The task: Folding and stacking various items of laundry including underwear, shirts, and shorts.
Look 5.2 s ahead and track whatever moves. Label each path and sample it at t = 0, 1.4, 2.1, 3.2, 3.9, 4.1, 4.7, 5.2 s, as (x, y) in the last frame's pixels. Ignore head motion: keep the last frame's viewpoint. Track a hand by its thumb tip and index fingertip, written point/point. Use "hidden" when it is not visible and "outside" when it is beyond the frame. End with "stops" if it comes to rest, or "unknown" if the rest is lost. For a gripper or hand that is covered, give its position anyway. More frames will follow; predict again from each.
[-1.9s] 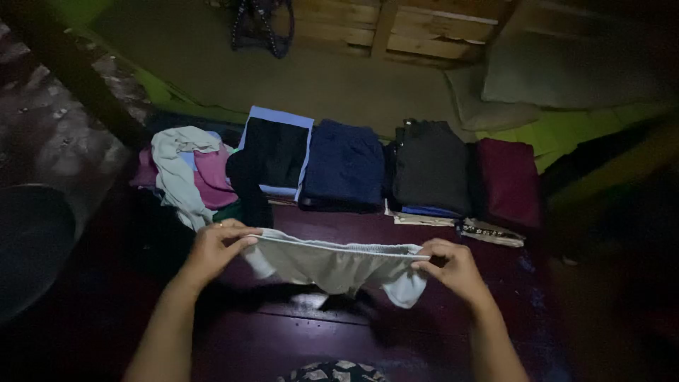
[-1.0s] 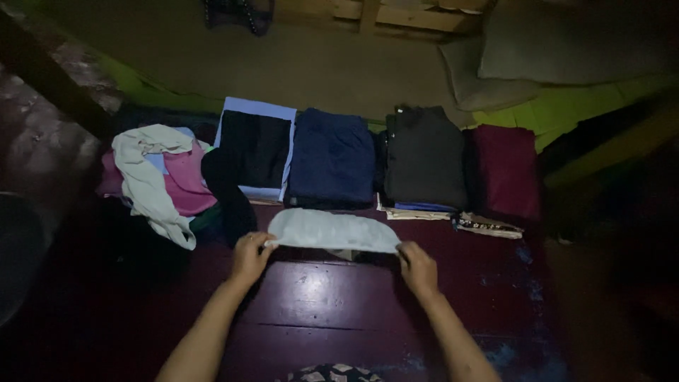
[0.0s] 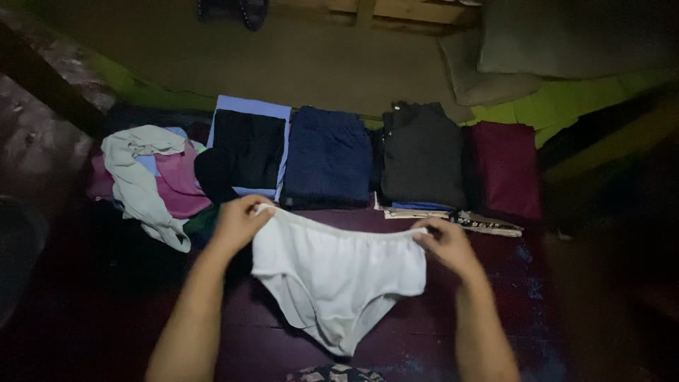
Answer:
white briefs: (339, 276) (335, 270) (342, 269) (341, 278) (341, 277) (361, 269) (455, 129) (426, 144)
left hand: (272, 210)/(273, 207) (303, 351)/(308, 336) (293, 223)/(288, 211) (274, 294)/(290, 280) (337, 286)/(336, 263) (366, 298)/(377, 272) (392, 194)/(393, 183) (398, 184)/(396, 179)
right hand: (414, 234)/(413, 231) (340, 286)/(338, 261) (384, 234)/(379, 221) (393, 312)/(390, 305) (343, 289)/(350, 273) (367, 255)/(353, 262) (448, 162)/(450, 136) (408, 174)/(411, 158)

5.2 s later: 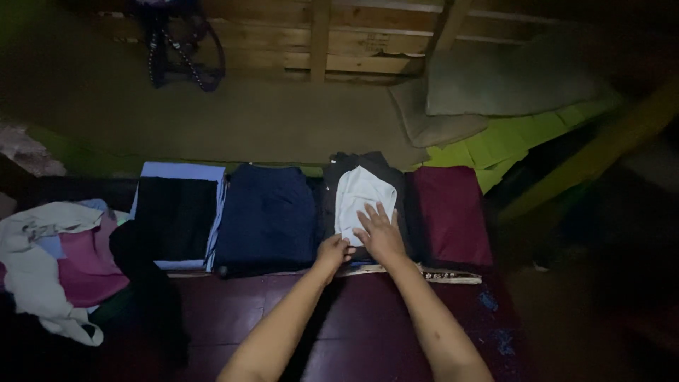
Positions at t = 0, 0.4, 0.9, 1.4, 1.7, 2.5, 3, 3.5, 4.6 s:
white briefs: (365, 199) (366, 208) (355, 217) stops
off-white tank top: (32, 267) (32, 267) (32, 267) (23, 274) (65, 313) outside outside outside (208, 378)
left hand: (351, 238)/(350, 232) (349, 248)/(345, 245) (208, 289)/(204, 282) (88, 309)/(91, 303) (162, 347)/(168, 353) (208, 350)/(234, 345) (230, 334)/(243, 332) (228, 337)/(230, 333) (120, 329)/(129, 322)
right hand: (353, 230)/(357, 213) (354, 233)/(352, 215) (283, 309)/(281, 295) (235, 363)/(226, 351) (206, 360)/(185, 313) (257, 314)/(259, 306) (256, 368)/(257, 369) outside (346, 316)/(338, 315)

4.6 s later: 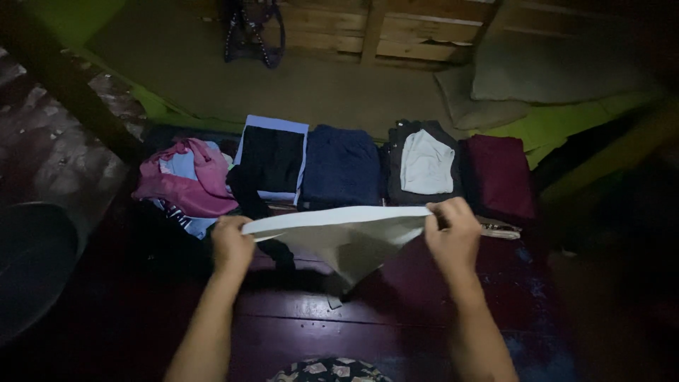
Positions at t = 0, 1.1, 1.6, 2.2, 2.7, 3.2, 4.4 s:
off-white tank top: (342, 240) (351, 201) (360, 242) (339, 289) (343, 275) (351, 221) (339, 207)
left hand: (244, 229)/(251, 224) (232, 162)/(251, 151) (231, 187)/(248, 185) (296, 273)/(287, 275) (296, 258)/(293, 258) (280, 207)/(282, 190) (349, 207)/(352, 205)
right hand: (433, 216)/(429, 212) (477, 190)/(470, 180) (497, 209)/(497, 213) (394, 288)/(401, 291) (400, 271)/(402, 269) (426, 222)/(430, 212) (347, 229)/(348, 215)

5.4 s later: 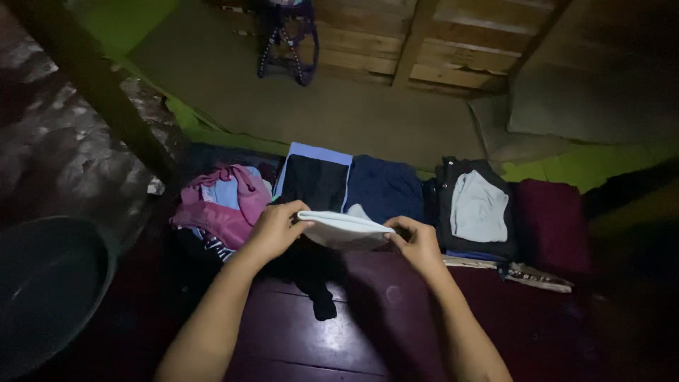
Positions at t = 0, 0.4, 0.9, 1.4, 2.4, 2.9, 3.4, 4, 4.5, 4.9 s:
off-white tank top: (345, 229) (356, 257) (383, 309) (386, 321) (387, 320) (383, 311) (396, 314) (345, 271) (319, 166) (311, 183)
left hand: (310, 224)/(310, 215) (330, 233)/(331, 225) (390, 362)/(389, 357) (348, 328)/(340, 323) (381, 338)/(382, 334) (382, 361)/(395, 346) (369, 301)/(368, 293) (307, 232)/(311, 225) (286, 184)/(290, 179) (279, 212)/(283, 211)
right hand: (389, 237)/(383, 229) (404, 242)/(398, 235) (431, 320)/(426, 318) (382, 373)/(383, 371) (413, 347)/(413, 346) (419, 345)/(416, 330) (426, 290)/(423, 284) (389, 238)/(383, 231) (345, 203)/(339, 195) (335, 232)/(329, 222)

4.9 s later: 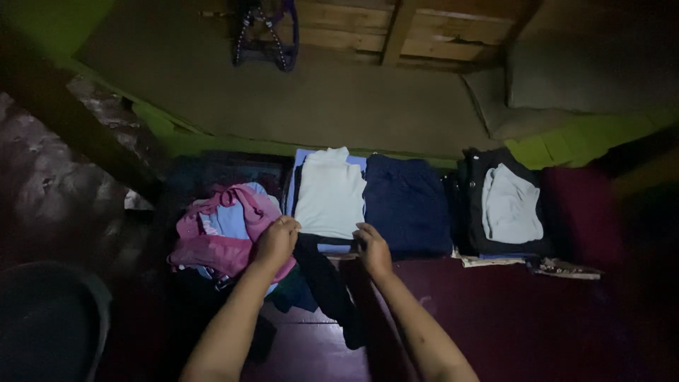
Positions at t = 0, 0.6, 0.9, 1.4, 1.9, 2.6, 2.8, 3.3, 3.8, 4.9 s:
black underwear: (327, 286) (327, 286) (327, 286) (318, 292) (369, 302) (426, 349) (429, 349) (432, 327) (407, 348) (416, 340)
left hand: (297, 231)/(301, 228) (284, 229)/(288, 226) (251, 236)/(253, 232) (310, 312)/(310, 277) (336, 290)/(333, 290) (405, 333)/(401, 324) (385, 324)/(380, 322) (390, 310)/(398, 307) (401, 321)/(403, 281) (416, 321)/(416, 289)
right hand: (359, 244)/(352, 234) (356, 247)/(352, 232) (348, 271)/(344, 257) (329, 307)/(332, 289) (399, 289)/(397, 286) (443, 326)/(439, 316) (482, 318)/(481, 309) (486, 306)/(484, 298) (433, 330)/(433, 318) (451, 321)/(446, 315)

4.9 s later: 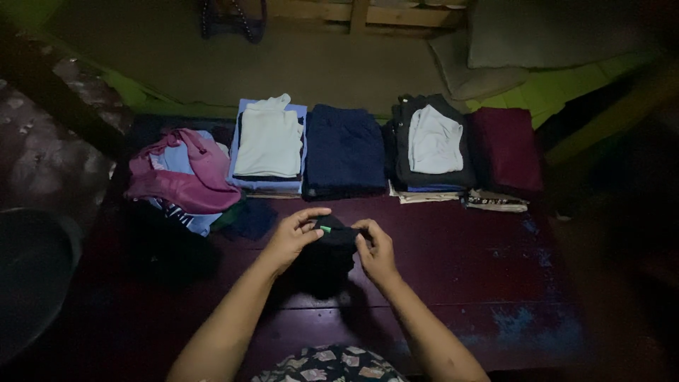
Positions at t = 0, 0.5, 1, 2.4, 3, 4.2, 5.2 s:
black underwear: (329, 253) (329, 256) (338, 264) (316, 246) (339, 218) (348, 273) (383, 250)
left hand: (326, 235)/(329, 209) (323, 231)/(325, 213) (327, 233)/(330, 226) (252, 226)/(257, 215) (265, 191)/(270, 179) (314, 263)/(306, 246) (400, 283)/(414, 253)
right hand: (358, 234)/(353, 229) (353, 236)/(349, 232) (341, 236)/(345, 220) (378, 231)/(377, 219) (412, 186)/(415, 174) (384, 246)/(390, 237) (402, 243)/(401, 245)

